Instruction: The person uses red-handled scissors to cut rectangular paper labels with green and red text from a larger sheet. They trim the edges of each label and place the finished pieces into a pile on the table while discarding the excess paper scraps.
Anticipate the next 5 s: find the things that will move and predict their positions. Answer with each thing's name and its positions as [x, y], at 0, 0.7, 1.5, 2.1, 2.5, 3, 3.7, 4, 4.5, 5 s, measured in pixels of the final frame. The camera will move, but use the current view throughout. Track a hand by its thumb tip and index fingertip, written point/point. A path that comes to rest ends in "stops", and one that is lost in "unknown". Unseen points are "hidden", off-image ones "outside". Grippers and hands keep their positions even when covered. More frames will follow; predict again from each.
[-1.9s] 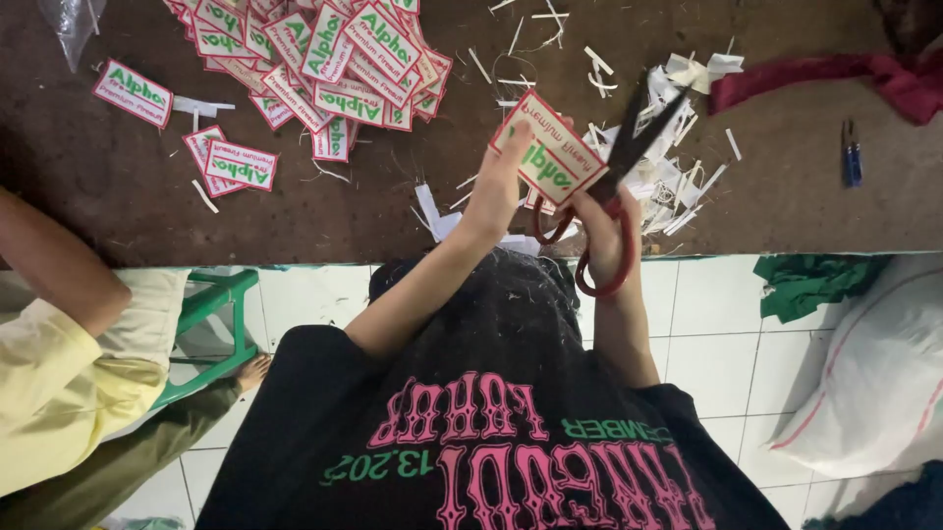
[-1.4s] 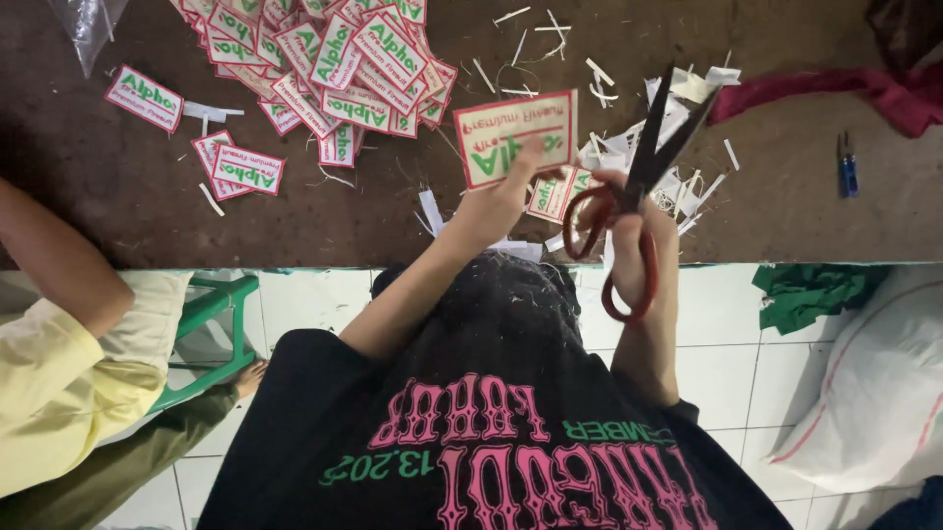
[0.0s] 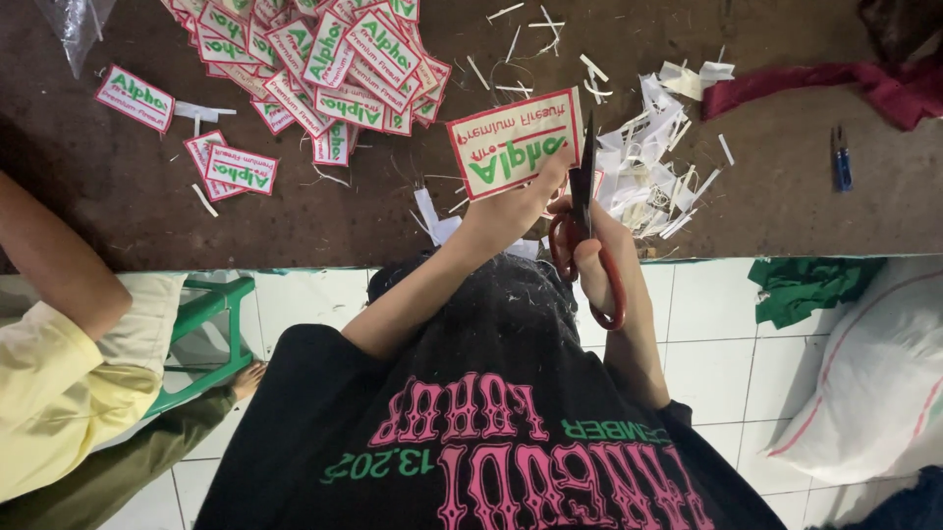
red-handled scissors: [584, 221] [578, 218] [578, 222] [576, 220] [578, 220] [580, 219] [589, 220] [592, 216] [623, 200] [639, 195]
single Alpha label: [516, 143] [513, 146] [513, 149] [512, 155] [525, 165] [530, 179] [535, 185] [541, 183] [554, 206] [559, 231]
left hand: [573, 155]/[569, 147] [576, 173]/[569, 134] [579, 174]/[570, 142] [573, 175]/[569, 154] [577, 188]/[575, 178] [582, 194]/[575, 190] [579, 205]/[584, 189] [586, 194]/[598, 175] [559, 188]/[566, 164] [568, 200]/[570, 178]
right hand: [591, 240]/[548, 211] [587, 240]/[543, 224] [594, 265]/[536, 237] [585, 247]/[541, 231] [592, 249]/[548, 248] [591, 250]/[556, 251] [603, 238]/[563, 246] [602, 239]/[570, 245] [651, 210]/[577, 185] [585, 220]/[587, 187]

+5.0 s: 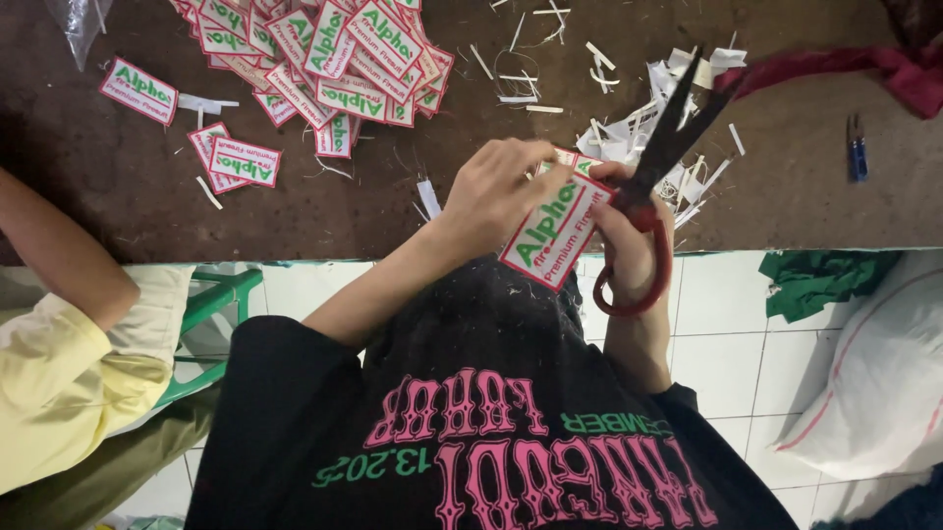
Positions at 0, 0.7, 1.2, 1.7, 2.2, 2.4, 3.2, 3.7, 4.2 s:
red-handled scissors: [639, 188] [637, 203] [627, 224] [623, 221] [632, 224] [628, 221] [621, 214] stops
single Alpha label: [557, 225] [530, 180] [529, 179] [527, 178] [529, 175] [528, 174] [525, 174] [523, 171] [527, 165]
left hand: [565, 193]/[567, 171] [535, 186]/[562, 160] [523, 185]/[537, 161] [521, 189]/[541, 164] [513, 185]/[533, 159] [521, 184]/[537, 156] [517, 181]/[533, 153] [514, 177]/[535, 155] [516, 173]/[533, 152]
right hand: [584, 214]/[586, 180] [604, 223]/[604, 168] [575, 280]/[629, 186] [572, 276]/[629, 200] [585, 285]/[625, 203] [574, 278]/[632, 192] [571, 257]/[632, 197] [573, 259]/[621, 200] [587, 261]/[606, 206]

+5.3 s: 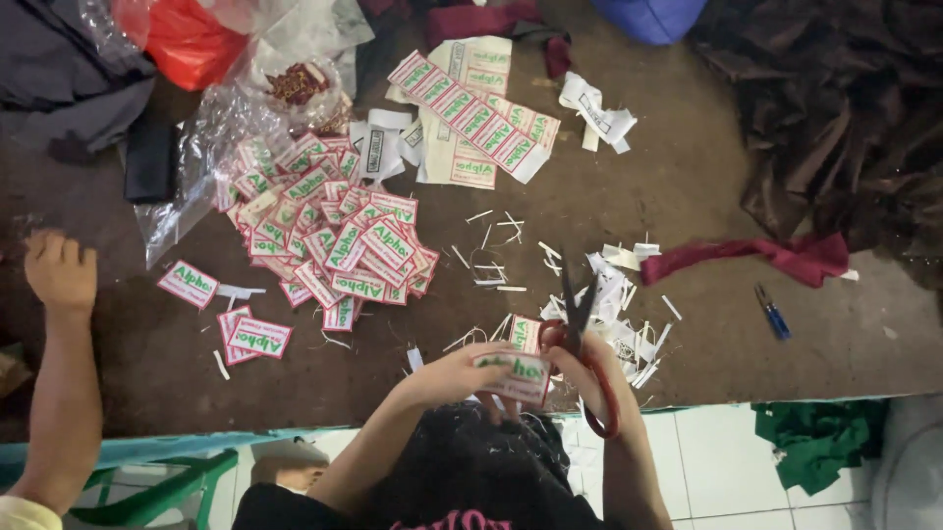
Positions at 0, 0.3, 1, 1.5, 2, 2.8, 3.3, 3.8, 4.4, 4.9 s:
red-handled scissors: [575, 342] [570, 346] [561, 346] [559, 367] [562, 369] [565, 372] [563, 374] [552, 373] [546, 370] [542, 371]
single Alpha label: [513, 375] [510, 384] [479, 306] [477, 295] [479, 301] [477, 305] [473, 305] [471, 312] stops
left hand: [515, 367]/[534, 372] [513, 374]/[531, 363] [496, 316]/[518, 316] [508, 325]/[511, 326] [511, 330]/[510, 329] [518, 335]/[515, 332] [516, 340]/[514, 339] [515, 343]/[512, 340] [505, 340]/[500, 326] [505, 343]/[498, 328]
right hand: [550, 348]/[544, 357] [533, 355]/[531, 360] [533, 348]/[534, 351] [526, 385]/[571, 363] [535, 397]/[573, 377] [534, 402]/[575, 379] [536, 407]/[574, 389] [523, 415]/[564, 392] stops

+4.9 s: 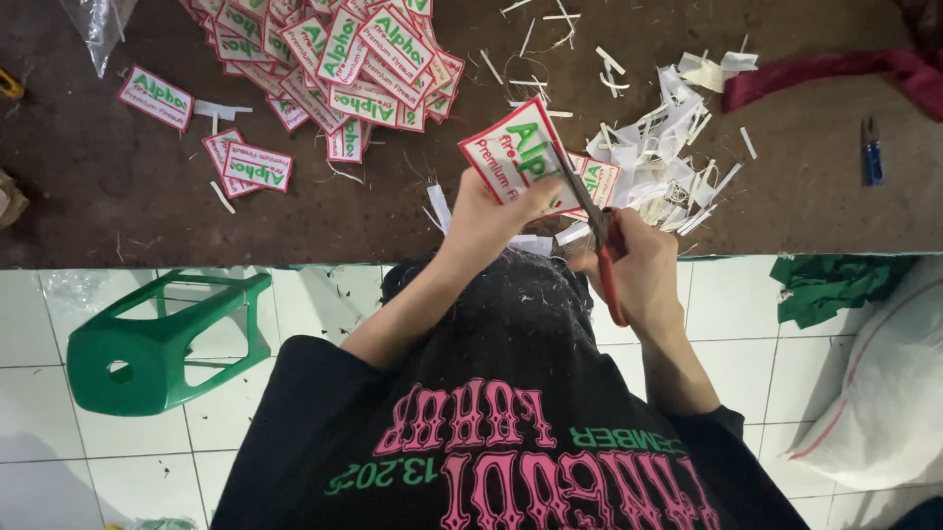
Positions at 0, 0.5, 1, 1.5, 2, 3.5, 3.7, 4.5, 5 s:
red-handled scissors: [595, 224] [599, 225] [593, 216] [600, 217] [599, 222] [592, 224] [593, 220] [594, 221] [616, 220]
single Alpha label: [519, 159] [529, 163] [534, 168] [543, 178] [548, 164] [550, 195] [550, 199] [552, 208] [528, 147]
left hand: [563, 193]/[556, 173] [559, 169]/[551, 154] [559, 175]/[555, 165] [578, 182]/[566, 171] [571, 167]/[564, 164] [557, 161]/[556, 158] [565, 168]/[561, 166] [572, 185]/[573, 182] [483, 116]/[527, 99]
right hand: [561, 271]/[609, 248] [561, 272]/[603, 242] [553, 253]/[602, 239] [552, 246]/[601, 236] [573, 271]/[600, 232] [553, 266]/[590, 238] [553, 268]/[596, 235] [562, 262]/[588, 240] [607, 222]/[617, 266]

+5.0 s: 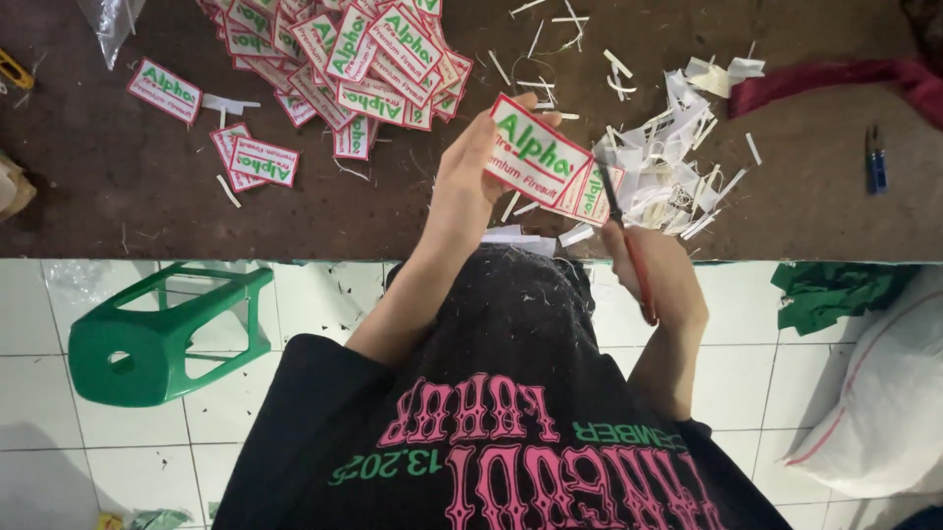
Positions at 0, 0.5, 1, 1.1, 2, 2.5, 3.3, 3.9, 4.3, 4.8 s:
red-handled scissors: [619, 224] [590, 235] [602, 230] [599, 230] [598, 245] [599, 247] [596, 232] [597, 238] [598, 235] [594, 231]
single Alpha label: [535, 150] [480, 134] [386, 31] stops
Alpha label sheet: [586, 193] [586, 193] [586, 193] [586, 193] [586, 117] [559, 81] [596, 106] [590, 109] [597, 114] [591, 119]
left hand: [491, 118]/[534, 102] [450, 122]/[470, 105] [492, 136]/[492, 125] [526, 168]/[523, 162] [559, 133]/[559, 114] [550, 129]/[547, 119] [583, 150]/[583, 134] [583, 153]/[581, 130] [583, 156]/[582, 136] [581, 163]/[582, 142]
right hand: [610, 225]/[619, 269] [576, 234]/[599, 278] [585, 236]/[600, 271] [581, 256]/[592, 275] [588, 246]/[570, 250] [590, 258]/[582, 251] [595, 251]/[575, 255] [608, 269]/[565, 265] [609, 261]/[573, 267] [602, 257]/[569, 272]

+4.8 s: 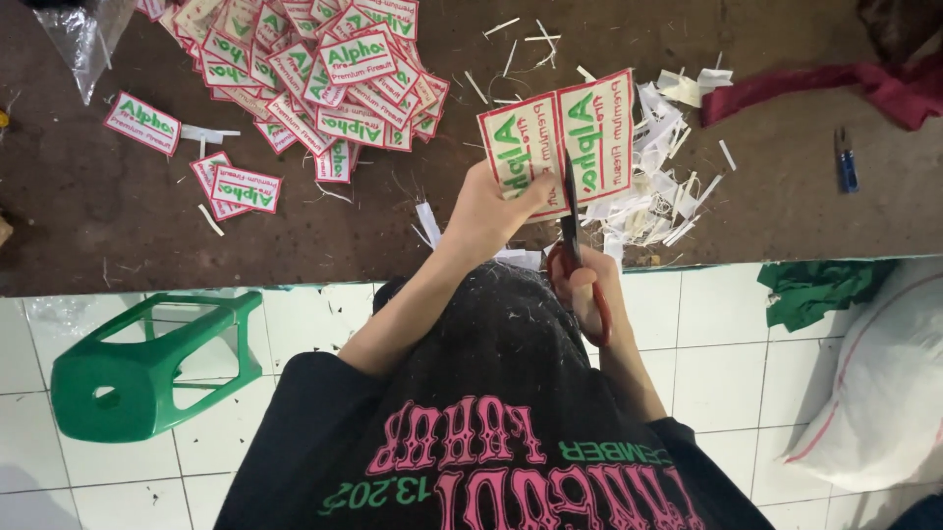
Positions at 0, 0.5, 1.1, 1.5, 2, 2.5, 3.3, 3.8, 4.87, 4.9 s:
red-handled scissors: [573, 246] [576, 238] [575, 237] [580, 236] [580, 233] [617, 226] [585, 262] [576, 263] stops
Alpha label sheet: [557, 144] [563, 160] [560, 182] [540, 210] [539, 220] [552, 206] [502, 176] [499, 180] [508, 194] [507, 193]
single Alpha label: hidden hidden hidden [605, 164] [495, 155] stops
left hand: [556, 181]/[556, 160] [560, 184]/[558, 162] [552, 167]/[545, 167] [558, 191]/[554, 187] [555, 199]/[555, 196] [546, 193]/[560, 198] [566, 220]/[563, 237] [571, 225]/[567, 231] [573, 229]/[567, 213] [574, 229]/[567, 213]
right hand: [582, 272]/[552, 287] [580, 266]/[553, 279] [576, 266]/[552, 282] [536, 253]/[545, 275] [567, 258]/[551, 274] [566, 234]/[561, 238] [605, 298]/[550, 288] [578, 297]/[546, 279] [590, 291]/[551, 293] [590, 291]/[552, 293]

